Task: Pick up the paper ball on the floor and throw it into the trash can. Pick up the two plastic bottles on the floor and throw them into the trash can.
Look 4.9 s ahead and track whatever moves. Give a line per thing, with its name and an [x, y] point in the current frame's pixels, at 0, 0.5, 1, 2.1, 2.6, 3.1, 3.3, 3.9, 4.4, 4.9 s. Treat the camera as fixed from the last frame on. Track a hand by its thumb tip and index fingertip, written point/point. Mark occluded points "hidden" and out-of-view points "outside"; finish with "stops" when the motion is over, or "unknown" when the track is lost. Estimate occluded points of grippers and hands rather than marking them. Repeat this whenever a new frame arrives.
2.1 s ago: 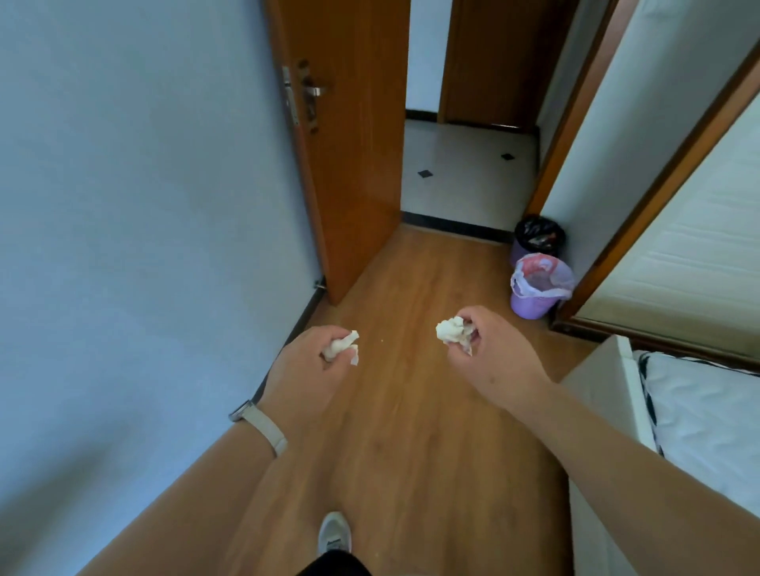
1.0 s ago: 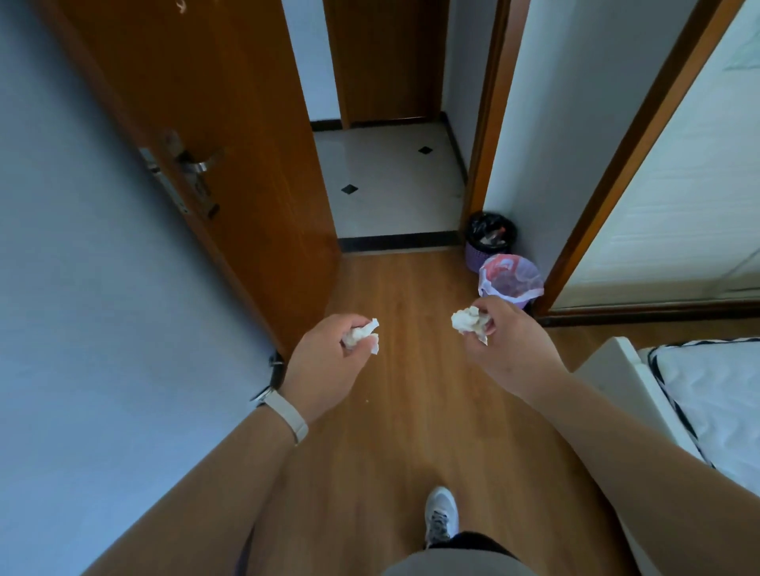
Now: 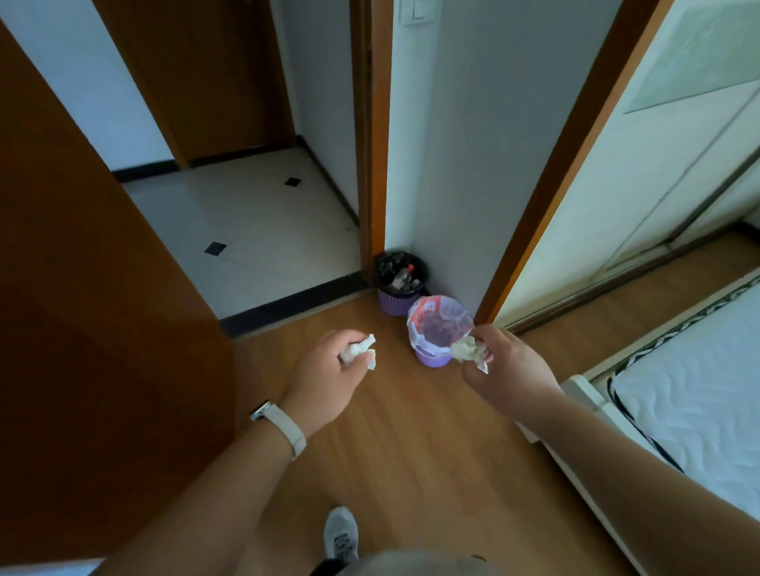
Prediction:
small crumpled white paper ball: [359, 350] [350, 262] [433, 216] [433, 302] [437, 304] [437, 304] [437, 304] hidden hidden hidden
crumpled white paper ball: [470, 352] [448, 279] [481, 237] [452, 307] [444, 304] [444, 304] [444, 304] hidden hidden hidden
left hand: [371, 353]/[369, 339] [362, 279]/[363, 272] [431, 239]/[430, 236] [431, 313]/[432, 312] [430, 315]/[430, 315] [430, 276]/[434, 272] [433, 255]/[439, 251] [470, 215]/[483, 214] [568, 253]/[591, 251] outside
right hand: [462, 361]/[468, 339] [446, 305]/[455, 286] [475, 264]/[480, 257] [451, 321]/[456, 318] [449, 333]/[454, 330] [454, 297]/[463, 296] [457, 276]/[469, 276] [491, 236]/[511, 241] [604, 286]/[634, 299] outside

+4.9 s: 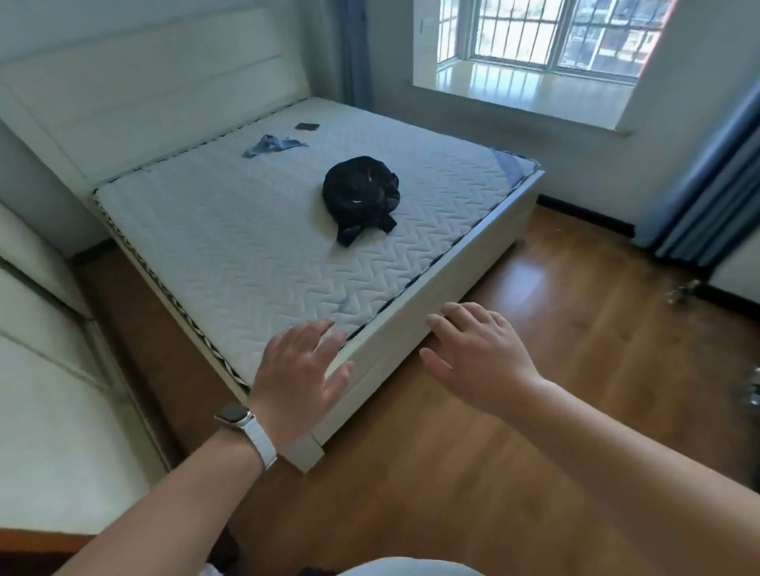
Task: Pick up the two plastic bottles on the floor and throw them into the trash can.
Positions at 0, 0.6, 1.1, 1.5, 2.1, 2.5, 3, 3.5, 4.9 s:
left hand: [345, 365]/[339, 338] [435, 241]/[439, 230] [470, 196]/[480, 188] [529, 182]/[537, 175] [650, 151]/[658, 146] [673, 149]/[684, 145] [692, 117]/[703, 115] [710, 117]/[718, 115] [720, 238]/[725, 238]
right hand: [429, 353]/[437, 326] [502, 251]/[520, 245] [529, 208]/[551, 213] [588, 202]/[607, 209] [717, 175]/[734, 182] [740, 168]/[756, 180] [743, 124]/outside outside [738, 249]/[746, 255]

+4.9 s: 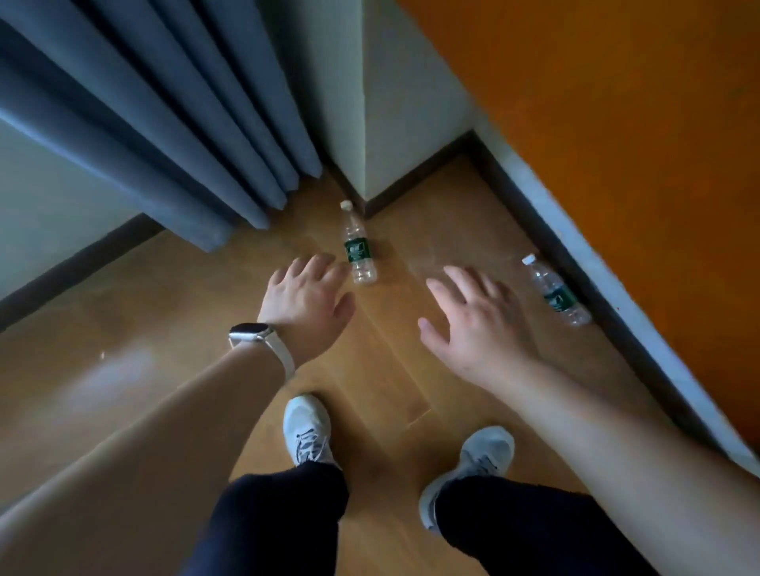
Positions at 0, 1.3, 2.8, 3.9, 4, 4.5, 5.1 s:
clear plastic bottle with green label and white cap: [357, 245] [396, 265] hidden hidden hidden hidden hidden
clear plastic bottle with green label and green-marked cap: [557, 293] [539, 286] hidden hidden hidden hidden hidden
left hand: [350, 293]/[346, 264] [411, 285]/[391, 272] unknown
right hand: [424, 319]/[432, 285] [529, 297]/[550, 287] unknown

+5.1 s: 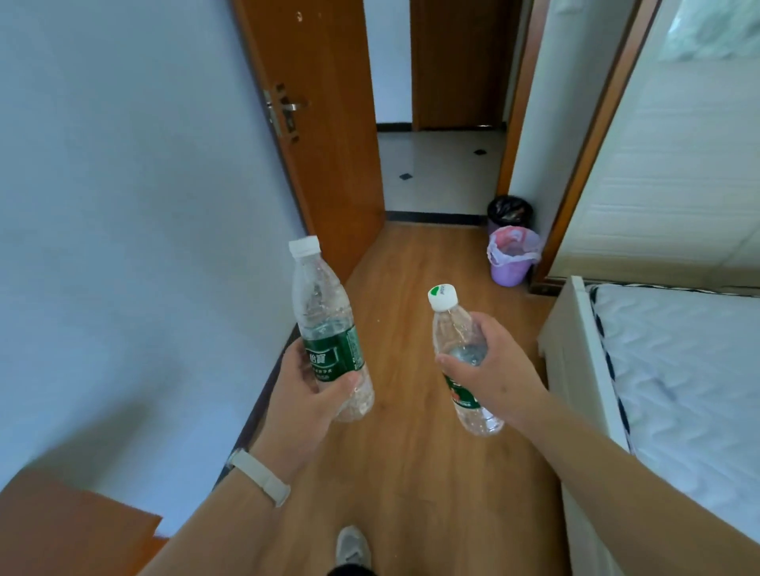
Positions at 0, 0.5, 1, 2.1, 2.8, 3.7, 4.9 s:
clear plastic bottle with green label and white cap: [330, 333] [373, 246] [360, 199] [425, 111] [426, 94] [498, 89] [518, 191]
clear plastic bottle with green label and green-marked cap: [464, 359] [475, 280] [442, 221] [481, 134] [471, 103] [527, 102] [520, 198]
left hand: [361, 378]/[329, 339] [388, 272]/[372, 250] [368, 219]/[359, 200] [430, 124]/[425, 112] [424, 104]/[426, 94] [492, 98]/[497, 89] [509, 197]/[515, 192]
right hand: [437, 358]/[454, 325] [450, 272]/[470, 253] [423, 218]/[441, 199] [469, 128]/[485, 120] [463, 99]/[480, 95] [521, 98]/[536, 101] [517, 197]/[526, 202]

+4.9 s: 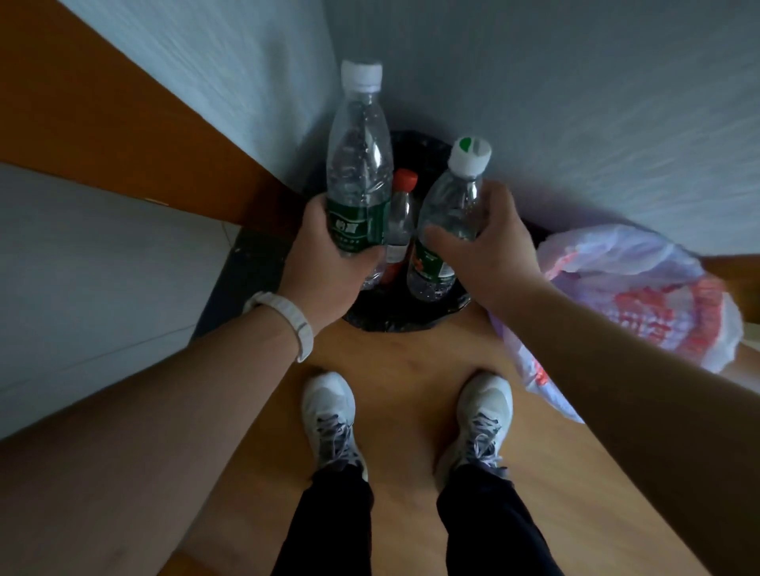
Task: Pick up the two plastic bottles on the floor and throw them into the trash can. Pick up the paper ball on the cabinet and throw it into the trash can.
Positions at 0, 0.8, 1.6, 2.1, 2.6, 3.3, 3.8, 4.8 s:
clear plastic bottle with green label and white cap: [359, 184] [343, 152] hidden hidden hidden hidden hidden hidden
clear plastic bottle with green label and green-marked cap: [446, 222] [495, 205] hidden hidden hidden hidden hidden hidden
left hand: [385, 251]/[351, 198] [360, 310]/[360, 156] unknown
right hand: [427, 228]/[463, 195] [602, 303]/[612, 194] unknown

